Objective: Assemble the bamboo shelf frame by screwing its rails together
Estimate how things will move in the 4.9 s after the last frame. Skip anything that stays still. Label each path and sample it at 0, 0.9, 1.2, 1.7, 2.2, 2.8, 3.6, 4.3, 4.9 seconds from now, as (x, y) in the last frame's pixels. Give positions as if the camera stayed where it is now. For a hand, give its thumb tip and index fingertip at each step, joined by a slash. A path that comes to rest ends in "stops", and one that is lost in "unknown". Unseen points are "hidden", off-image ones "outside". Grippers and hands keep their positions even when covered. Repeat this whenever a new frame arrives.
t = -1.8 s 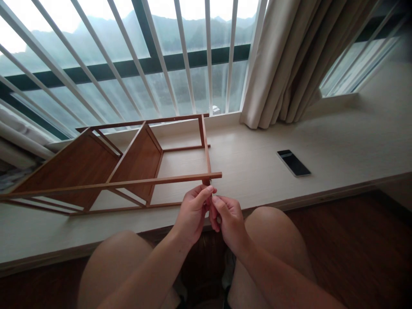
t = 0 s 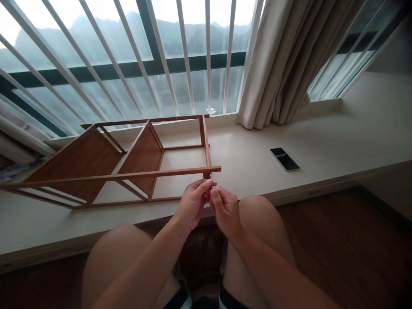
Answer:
right hand: (213, 191)/(215, 208) (210, 190)/(212, 199) (210, 190)/(213, 201) (214, 189)/(213, 200) (218, 187)/(212, 203) (215, 188)/(212, 205) (207, 191)/(213, 202) stops

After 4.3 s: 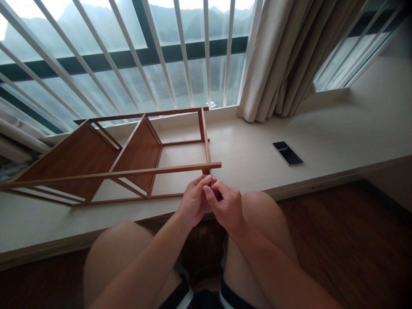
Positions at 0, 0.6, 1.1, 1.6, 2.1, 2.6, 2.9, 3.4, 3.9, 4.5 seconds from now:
right hand: (206, 189)/(214, 200) (208, 187)/(214, 199) (214, 186)/(214, 200) (219, 182)/(211, 197) (218, 184)/(210, 200) (209, 187)/(212, 196) (210, 186)/(214, 196) (207, 187)/(213, 195) (211, 184)/(212, 193) (220, 181)/(212, 194)

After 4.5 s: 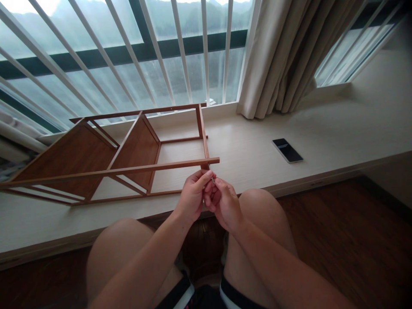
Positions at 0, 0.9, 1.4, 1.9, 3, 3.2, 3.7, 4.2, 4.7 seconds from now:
small metal hex key: (214, 180) (210, 177) (211, 175) (212, 175) (211, 174) (210, 174) (211, 169) (212, 171) (213, 172)
right hand: (219, 179)/(210, 192) (209, 183)/(209, 196) (208, 181)/(210, 190) (213, 180)/(211, 192) (208, 181)/(211, 193) (207, 180)/(211, 193) (211, 177)/(212, 190) (216, 174)/(213, 192) (217, 174)/(210, 186)

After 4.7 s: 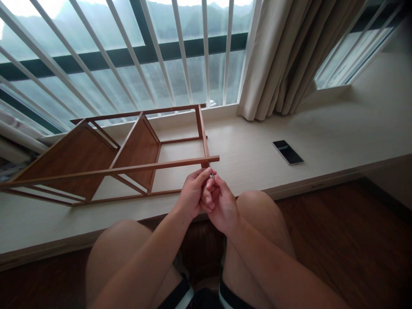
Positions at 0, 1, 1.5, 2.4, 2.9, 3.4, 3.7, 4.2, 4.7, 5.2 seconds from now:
small metal hex key: (212, 174) (210, 181) stops
left hand: (212, 169)/(217, 174) (210, 177)/(214, 185) (208, 179)/(210, 184) (210, 178)/(212, 181) (211, 177)/(215, 184) stops
right hand: (217, 175)/(210, 188) (215, 188)/(207, 205) (204, 191)/(207, 205) (209, 188)/(212, 201) (215, 184)/(211, 202) (217, 181)/(210, 195) (216, 181)/(208, 197) (215, 183)/(207, 199) (214, 185)/(209, 202) (209, 186)/(213, 197)

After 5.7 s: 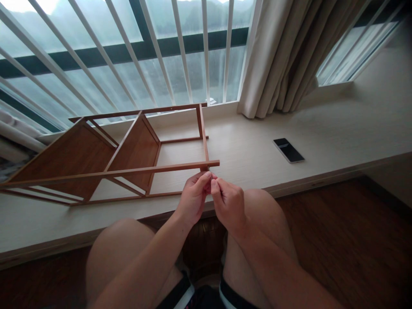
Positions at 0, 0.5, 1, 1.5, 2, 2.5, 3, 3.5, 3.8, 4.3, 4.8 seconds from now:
right hand: (213, 183)/(213, 195) (215, 180)/(210, 193) (218, 181)/(208, 194) (213, 182)/(212, 197) (209, 182)/(213, 192) (207, 182)/(212, 191) (212, 179)/(214, 192) (217, 176)/(214, 194) (218, 176)/(209, 188) (218, 177)/(207, 194) (215, 185)/(205, 204)

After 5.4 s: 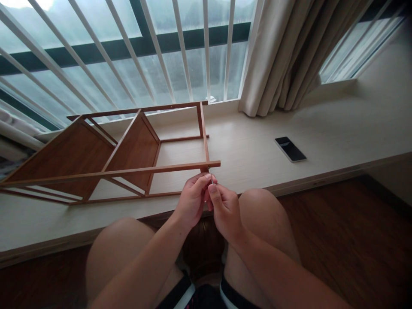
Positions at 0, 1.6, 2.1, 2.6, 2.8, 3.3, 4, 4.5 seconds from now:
small metal hex key: (212, 181) (211, 172) (212, 173) stops
right hand: (211, 187)/(209, 205) (211, 179)/(222, 196) (217, 177)/(213, 196) (218, 178)/(211, 193) (218, 178)/(209, 194) (220, 178)/(211, 198) (208, 183)/(213, 196) (208, 182)/(216, 193)

